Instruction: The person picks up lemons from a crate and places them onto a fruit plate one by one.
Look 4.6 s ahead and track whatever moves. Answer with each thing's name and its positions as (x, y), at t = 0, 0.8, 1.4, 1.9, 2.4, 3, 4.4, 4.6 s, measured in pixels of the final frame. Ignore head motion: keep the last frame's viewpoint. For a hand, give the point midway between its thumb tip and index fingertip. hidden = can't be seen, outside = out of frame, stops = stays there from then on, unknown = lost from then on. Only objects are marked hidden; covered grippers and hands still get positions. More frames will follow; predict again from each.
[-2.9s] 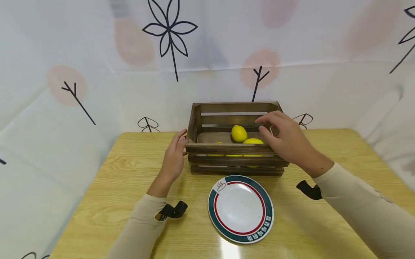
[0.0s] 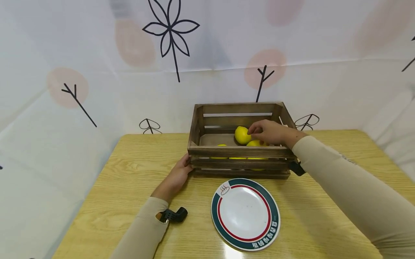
yellow lemon: (256, 146) (257, 145) (257, 146) (257, 144) (257, 141) (254, 122) (252, 145) (251, 151)
right hand: (256, 136) (261, 144) (260, 147) unknown

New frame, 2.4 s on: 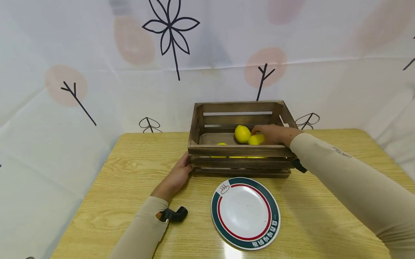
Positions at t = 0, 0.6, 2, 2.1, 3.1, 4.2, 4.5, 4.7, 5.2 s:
yellow lemon: (257, 140) (254, 121) (252, 144) (251, 149) (238, 177) (241, 193) stops
right hand: (261, 140) (259, 120) (260, 145) (259, 150) (243, 178) (245, 194) stops

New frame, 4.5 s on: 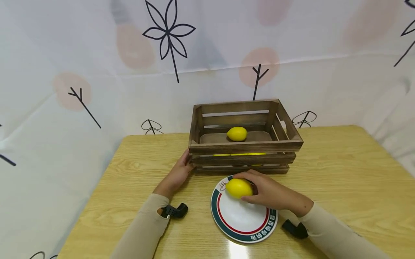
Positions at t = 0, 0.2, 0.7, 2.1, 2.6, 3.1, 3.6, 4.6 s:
right hand: (243, 189) (243, 189) (242, 188) (251, 125) (244, 120) (239, 122) (239, 124) (240, 143)

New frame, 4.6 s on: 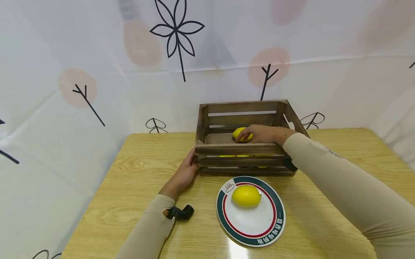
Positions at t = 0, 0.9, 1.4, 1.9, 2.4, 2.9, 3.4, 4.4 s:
yellow lemon: (243, 155) (243, 155) (244, 151) (246, 148) (247, 144) (247, 142) (244, 139) (244, 127)

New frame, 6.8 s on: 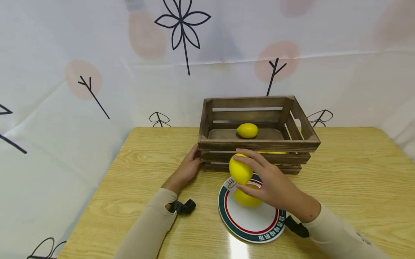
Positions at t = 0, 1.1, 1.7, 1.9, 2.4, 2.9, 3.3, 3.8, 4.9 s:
yellow lemon: (241, 169) (236, 187) (240, 193) stops
right hand: (242, 174) (236, 193) (238, 200) (239, 200) (239, 200) (240, 199) (240, 198) (245, 181) (265, 125)

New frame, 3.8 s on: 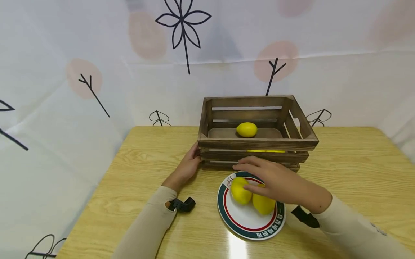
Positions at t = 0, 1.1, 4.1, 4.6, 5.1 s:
yellow lemon: (276, 153) (276, 153) hidden hidden (263, 143)
right hand: (245, 179) (265, 124) unknown

